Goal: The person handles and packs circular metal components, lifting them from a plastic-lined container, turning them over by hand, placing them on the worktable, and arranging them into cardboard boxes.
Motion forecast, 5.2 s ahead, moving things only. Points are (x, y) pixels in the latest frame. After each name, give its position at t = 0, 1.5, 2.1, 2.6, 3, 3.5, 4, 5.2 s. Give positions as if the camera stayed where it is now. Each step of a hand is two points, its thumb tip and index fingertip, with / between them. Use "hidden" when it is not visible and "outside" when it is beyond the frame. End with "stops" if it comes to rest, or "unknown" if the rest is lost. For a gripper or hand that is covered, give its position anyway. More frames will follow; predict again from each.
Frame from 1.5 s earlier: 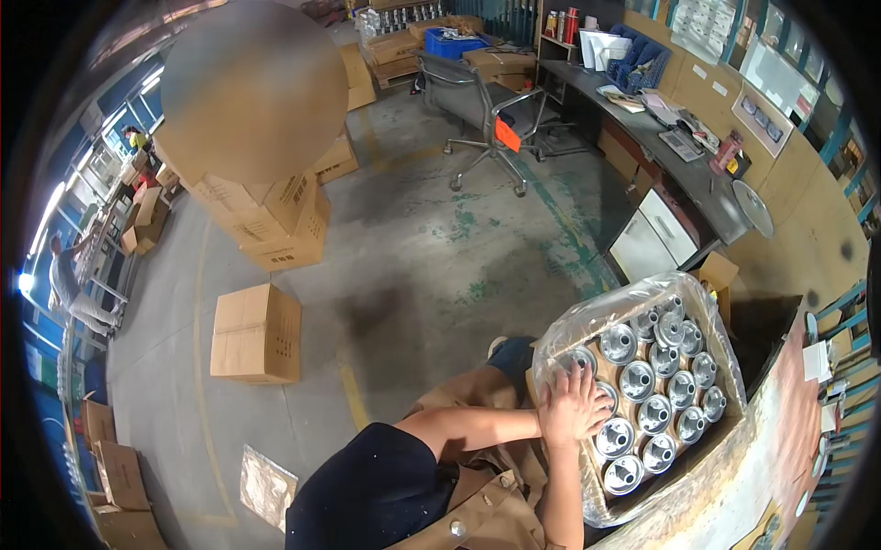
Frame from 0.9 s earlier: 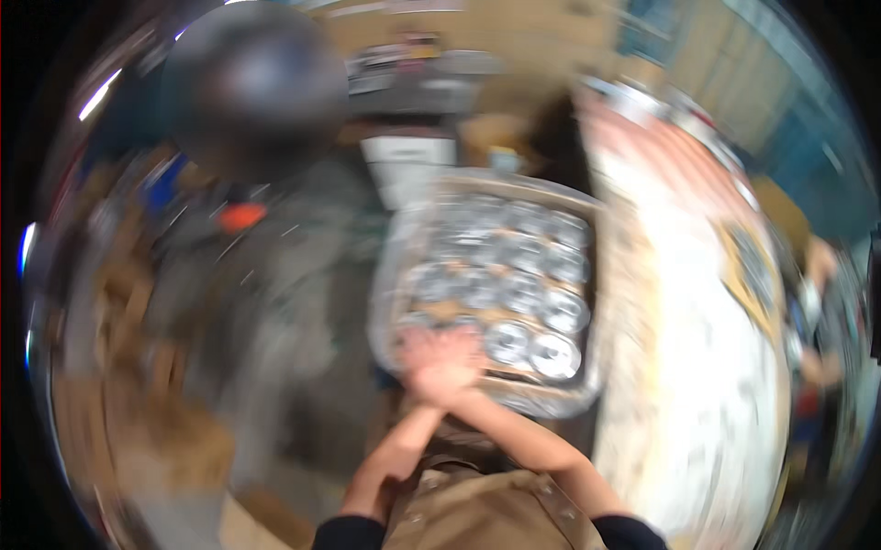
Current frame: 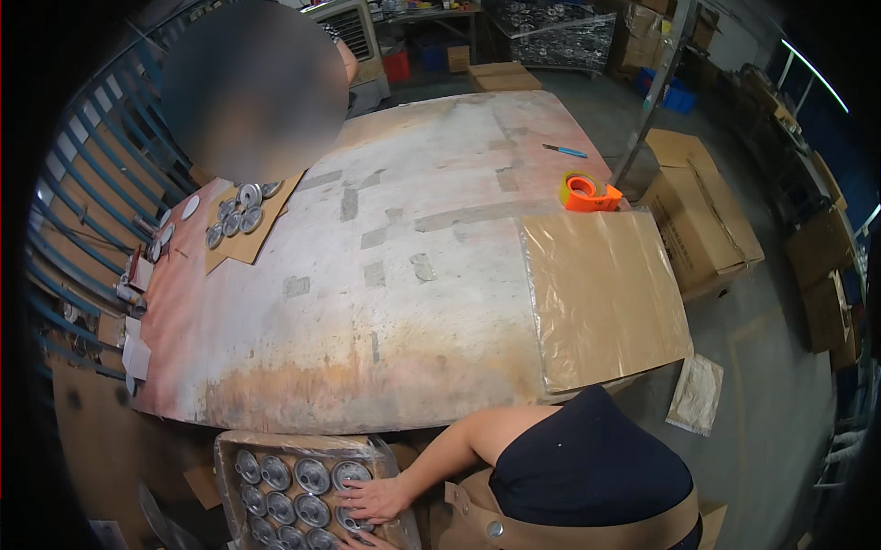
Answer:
plastic-wrapped cardboard sheet: (603, 296) (603, 296) (599, 266) (584, 269) (515, 310) (454, 325) (609, 385) (644, 410)
right hand: (372, 524)/(351, 514) (585, 208)/(590, 203) (660, 252)/(664, 267) (648, 235)/(664, 247) (569, 239)/(560, 247) (535, 222)/(557, 216) (651, 425)/(647, 418) (646, 405)/(637, 405)

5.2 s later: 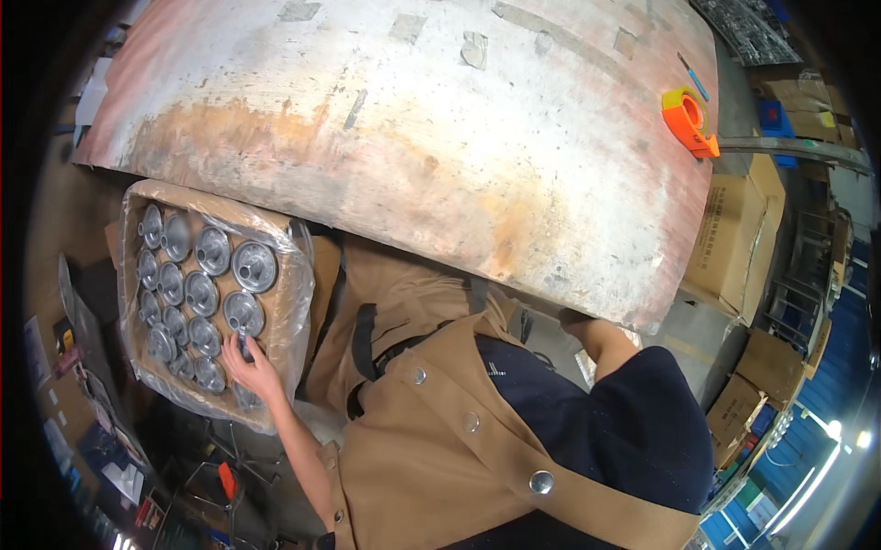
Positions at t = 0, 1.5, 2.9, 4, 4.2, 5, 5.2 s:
round silver metal disc: outside outside (255, 227) (159, 283) (158, 285) (164, 286) (164, 288)
left hand: (248, 337)/(236, 334) (253, 339)/(239, 336) (259, 322)/(197, 340) (172, 281)/(138, 290) (172, 279)/(140, 288) (185, 287)/(146, 280) (184, 286)/(153, 288)
right hand: (580, 338)/(573, 331) (429, 63)/(424, 60) (221, 247)/(228, 245) (282, 322)/(268, 314) (282, 323)/(272, 316) stops

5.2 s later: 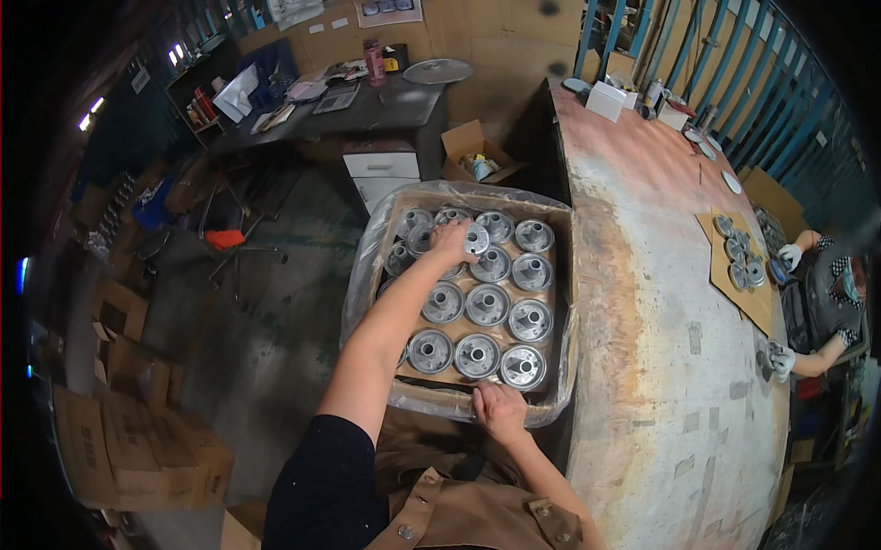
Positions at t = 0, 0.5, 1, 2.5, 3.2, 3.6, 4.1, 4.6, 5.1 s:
round silver metal disc: (772, 360) (772, 360) (772, 360) (772, 360) (747, 363) (710, 362) (551, 380) (430, 393) (438, 363)
left hand: (473, 262)/(468, 220) (464, 277)/(461, 246) (440, 334)/(434, 314) (420, 347)/(415, 335) (406, 349)/(404, 341) (416, 348)/(411, 337) (489, 366)/(508, 366) (446, 367)/(454, 366) (448, 353)/(456, 350)
right hand: (476, 392)/(482, 389) (491, 394)/(494, 384) (518, 319)/(527, 304) (595, 294)/(607, 281) (737, 365)/(748, 363) (709, 364)/(706, 363) (572, 354)/(564, 345) (501, 380)/(505, 352) (470, 378)/(469, 353)

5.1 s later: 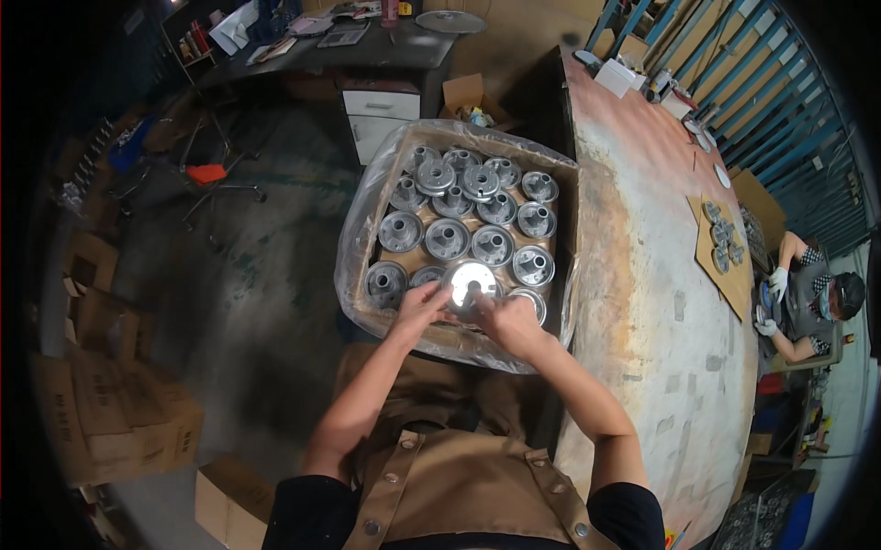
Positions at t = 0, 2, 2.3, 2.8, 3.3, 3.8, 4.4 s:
round silver metal disc: (471, 289) (526, 193) stops
left hand: (454, 290)/(459, 288) (426, 298)/(425, 285) unknown
right hand: (474, 317)/(475, 292) (491, 342)/(494, 333) (491, 341)/(494, 335) (493, 341)/(496, 336) (386, 523)/(305, 489) outside outside

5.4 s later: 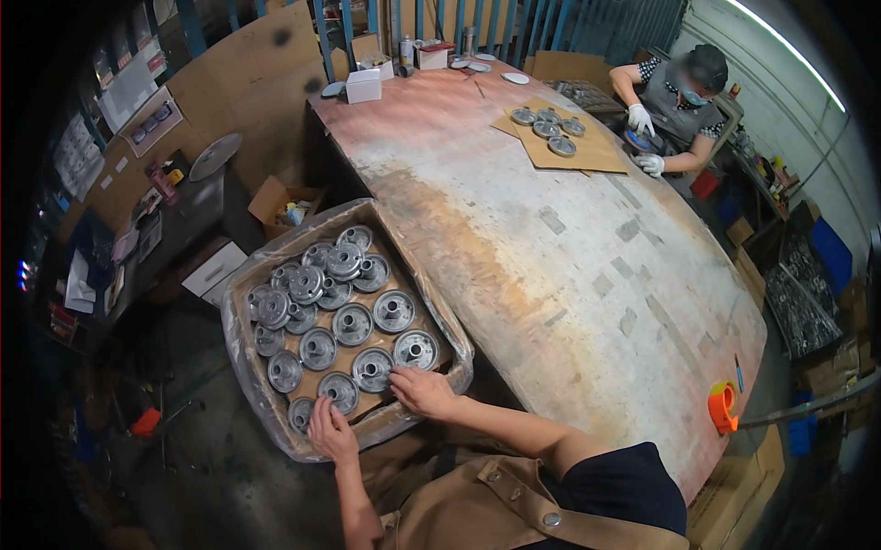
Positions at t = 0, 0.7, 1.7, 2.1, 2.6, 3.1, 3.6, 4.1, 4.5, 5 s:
round silver metal disc: hidden (642, 178) (618, 208) (615, 219) (571, 247) (396, 376) (356, 411) (322, 428) (306, 437) (330, 432)
left hand: (334, 408)/(328, 400) (332, 408)/(328, 399) (327, 415)/(324, 404) (327, 416)/(324, 407) (330, 410)/(319, 399) (424, 399)/(370, 360) (419, 408)/(369, 361) (389, 424)/(334, 385) (379, 428)/(327, 391) (387, 431)/(339, 395)
right hand: (396, 390)/(394, 377) (398, 392)/(394, 378) (610, 212)/(625, 198) (619, 218)/(619, 211) (583, 247)/(579, 252) (433, 339)/(416, 343) (406, 366)/(393, 370) (409, 380)/(401, 391) (406, 390)/(398, 398) (389, 406)/(385, 402)

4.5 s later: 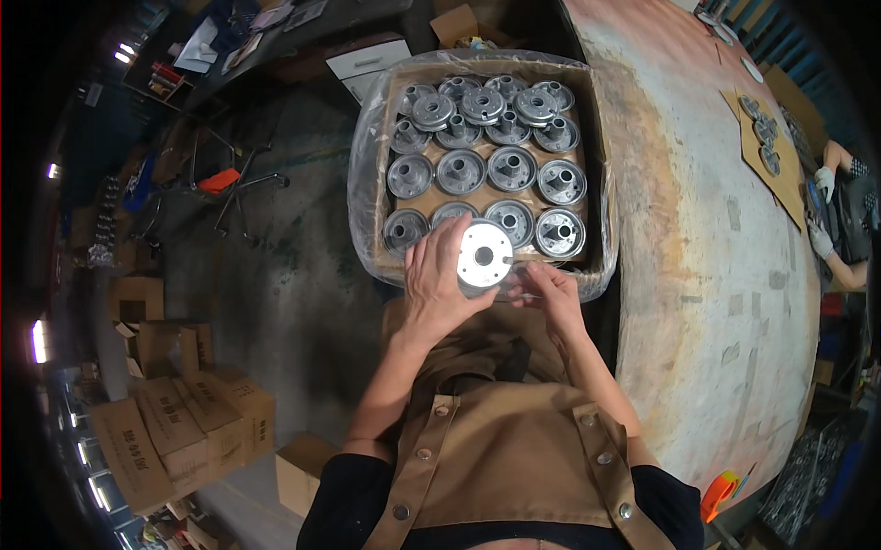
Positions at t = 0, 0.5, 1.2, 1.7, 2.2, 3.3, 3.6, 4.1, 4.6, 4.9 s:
round silver metal disc: (483, 256) (499, 266) (499, 270) (497, 275) (502, 282) stops
left hand: (487, 285)/(467, 216) (492, 294)/(476, 228) (487, 299)/(468, 226) (481, 301)/(471, 229) (485, 305)/(489, 240) (489, 308)/(502, 247) (492, 307)/(503, 248) (486, 304)/(487, 238) stops
right hand: (534, 265)/(518, 267) (510, 270)/(505, 263) (497, 294)/(503, 261) (496, 296)/(499, 268) (499, 289)/(498, 276) (503, 291)/(502, 288) (505, 291)/(502, 288) (506, 292)/(501, 286) (503, 293)/(500, 286) (500, 296)/(499, 286)

